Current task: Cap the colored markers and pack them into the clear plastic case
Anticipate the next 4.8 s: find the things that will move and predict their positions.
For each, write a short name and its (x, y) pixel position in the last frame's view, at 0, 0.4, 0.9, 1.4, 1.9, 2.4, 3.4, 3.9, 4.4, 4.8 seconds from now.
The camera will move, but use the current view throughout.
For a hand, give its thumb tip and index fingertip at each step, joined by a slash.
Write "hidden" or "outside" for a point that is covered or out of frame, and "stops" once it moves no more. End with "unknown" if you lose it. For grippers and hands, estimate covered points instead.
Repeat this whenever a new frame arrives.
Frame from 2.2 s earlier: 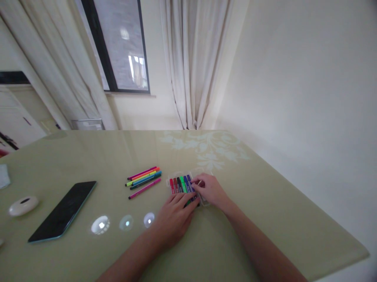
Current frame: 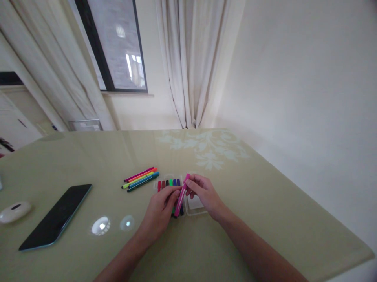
pink marker: (182, 195) (191, 194) (187, 195) stops
dark green marker: (143, 183) (143, 183) (143, 183) (143, 183) (143, 183) (147, 181) (193, 185) (190, 194) stops
left hand: (179, 191)/(184, 190) (188, 214)/(188, 197) (188, 214)/(192, 198) (188, 214)/(191, 200) (183, 203)/(185, 194) (142, 184)/(141, 184) (190, 212)/(192, 199) stops
right hand: (186, 178)/(186, 186) (189, 180)/(189, 180) (188, 187)/(187, 186) (187, 189)/(185, 191) (186, 188)/(186, 194) (192, 180)/(189, 181) (193, 175)/(193, 179) (189, 185)/(190, 181) (190, 187)/(190, 187) (190, 188)/(189, 189)

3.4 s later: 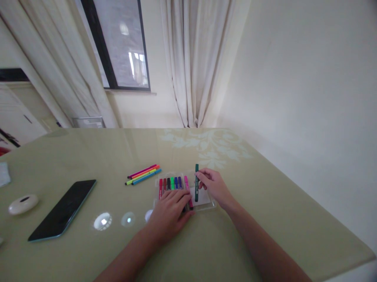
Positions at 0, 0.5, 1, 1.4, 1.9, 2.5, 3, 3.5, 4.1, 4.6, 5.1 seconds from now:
dark green marker: (197, 183) (193, 191) stops
light blue marker: (147, 177) (147, 177) (147, 177) (147, 177) (147, 177) (147, 177) (151, 178) (184, 183) (199, 186) (195, 192) (193, 192)
left hand: (192, 210)/(194, 197) (191, 211)/(196, 196) (191, 211)/(196, 197) (191, 210)/(196, 198) (190, 210)/(195, 198) (171, 186)/(173, 182) (146, 180)/(143, 180) (176, 183)/(179, 189) (190, 212)/(195, 194) (190, 212)/(196, 196) (149, 177)/(152, 173)
right hand: (195, 173)/(195, 177) (191, 183)/(192, 179) (192, 186)/(192, 185) (192, 186)/(191, 187) (192, 187)/(191, 188) (192, 184)/(191, 187) (193, 181)/(191, 184) (185, 182)/(184, 187) (197, 173)/(195, 176) (195, 185)/(193, 187) (193, 181)/(192, 185)

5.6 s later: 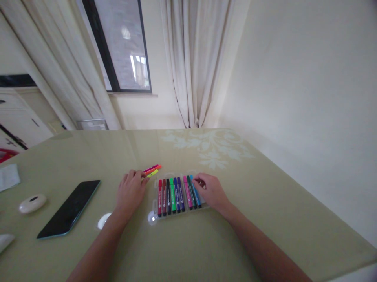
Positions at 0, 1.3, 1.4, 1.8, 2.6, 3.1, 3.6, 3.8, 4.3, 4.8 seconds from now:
clear plastic marker case: (184, 194) (180, 194) (180, 195) (180, 194) (180, 194) (180, 194) (180, 194) (177, 196) stops
yellow marker: (150, 175) (197, 189) (197, 190) (196, 190) (192, 189) stops
orange marker: (151, 171) (151, 171) (151, 171) (151, 171) (149, 174) (186, 182) (204, 182) (198, 186) (196, 190) (196, 191)
left hand: (147, 176)/(147, 177) (189, 210)/(201, 198) (188, 211)/(201, 198) (191, 210)/(199, 196) (144, 176)/(143, 178) (182, 186)/(182, 185) (192, 212)/(198, 196) (192, 212)/(197, 194) (192, 211)/(199, 197) (191, 211)/(200, 197)
right hand: (193, 181)/(192, 184) (193, 180)/(193, 181) (193, 180)/(193, 182) (193, 180)/(194, 185) (193, 179)/(193, 183) (188, 179)/(187, 184) (201, 171)/(201, 175) (196, 178)/(197, 179) (194, 184)/(194, 183) (196, 185)/(197, 189)

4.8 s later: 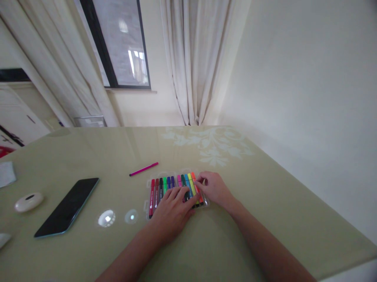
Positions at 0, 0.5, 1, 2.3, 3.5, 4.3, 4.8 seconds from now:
magenta marker: (144, 169) (144, 169) (146, 168) (201, 178) (201, 189) (203, 201) hidden
left hand: (191, 208)/(200, 194) (191, 209)/(200, 195) (140, 172)/(141, 166) (194, 205)/(197, 195) (201, 217)/(206, 200) (159, 177)/(153, 183) (159, 170)/(169, 177)
right hand: (197, 183)/(198, 187) (196, 184)/(197, 188) (197, 179)/(197, 183) (201, 171)/(197, 167) (200, 180)/(195, 178) (203, 178)/(201, 175) (201, 170)/(200, 166)

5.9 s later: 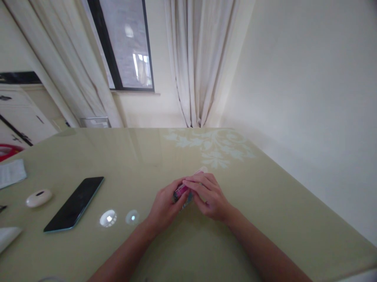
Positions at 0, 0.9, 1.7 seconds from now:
right hand: (195, 192)/(183, 181) (191, 196)/(180, 187) (204, 177)/(199, 163)

